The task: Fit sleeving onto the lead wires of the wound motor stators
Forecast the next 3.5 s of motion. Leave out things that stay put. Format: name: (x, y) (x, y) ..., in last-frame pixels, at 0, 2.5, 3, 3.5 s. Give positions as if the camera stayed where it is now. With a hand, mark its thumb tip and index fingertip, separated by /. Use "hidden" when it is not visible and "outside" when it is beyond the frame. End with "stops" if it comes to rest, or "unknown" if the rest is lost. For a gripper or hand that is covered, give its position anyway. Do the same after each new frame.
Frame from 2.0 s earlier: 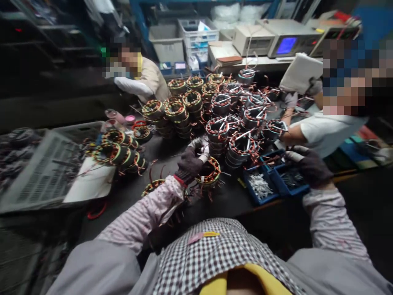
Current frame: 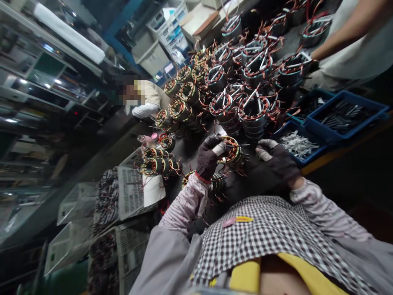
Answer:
left hand: (232, 141)/(224, 138) (222, 148)/(217, 143) stops
right hand: (249, 150)/(249, 141) (283, 98)/(297, 96) unknown

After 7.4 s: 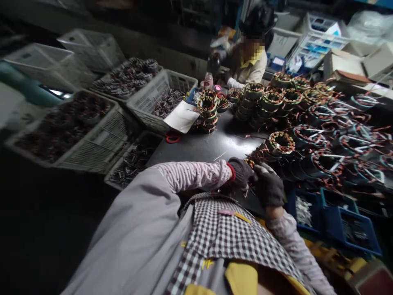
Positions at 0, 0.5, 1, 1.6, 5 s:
wound motor stator: (249, 172) (250, 172) (247, 172) (244, 172) (206, 158)
left hand: (243, 189)/(245, 184) (249, 185)/(252, 180) (242, 180)/(242, 179) (240, 176)/(232, 179) (239, 189)/(239, 183)

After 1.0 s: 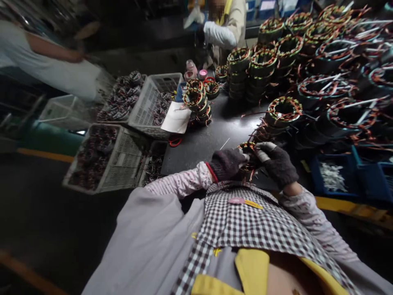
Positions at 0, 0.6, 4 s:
wound motor stator: (248, 156) (245, 157) (207, 151)
left hand: (246, 164)/(247, 163) (242, 161)/(234, 166) (247, 173)/(247, 166)
right hand: (253, 148)/(251, 147) (250, 152)/(247, 149) (268, 151)/(269, 152)

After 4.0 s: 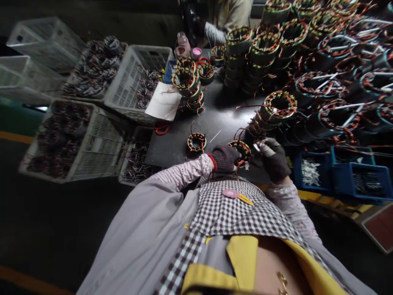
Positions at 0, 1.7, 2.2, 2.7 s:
wound motor stator: (239, 154) hidden (193, 139) (193, 139)
right hand: (259, 148)/(259, 149) (257, 157)/(257, 154) (242, 157)/(240, 156) (249, 146)/(249, 147)

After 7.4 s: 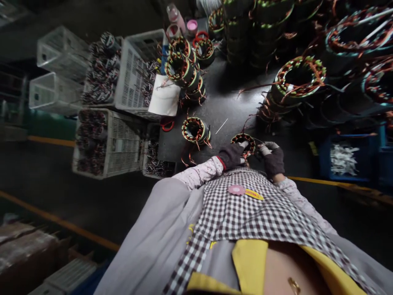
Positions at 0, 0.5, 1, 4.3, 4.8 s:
wound motor stator: (243, 147) (242, 144) (241, 146) (245, 137) (187, 130)
right hand: (257, 144)/(260, 145) (255, 143)/(255, 144) (241, 147)/(240, 139) (265, 145)/(261, 144) (258, 142)/(258, 139)

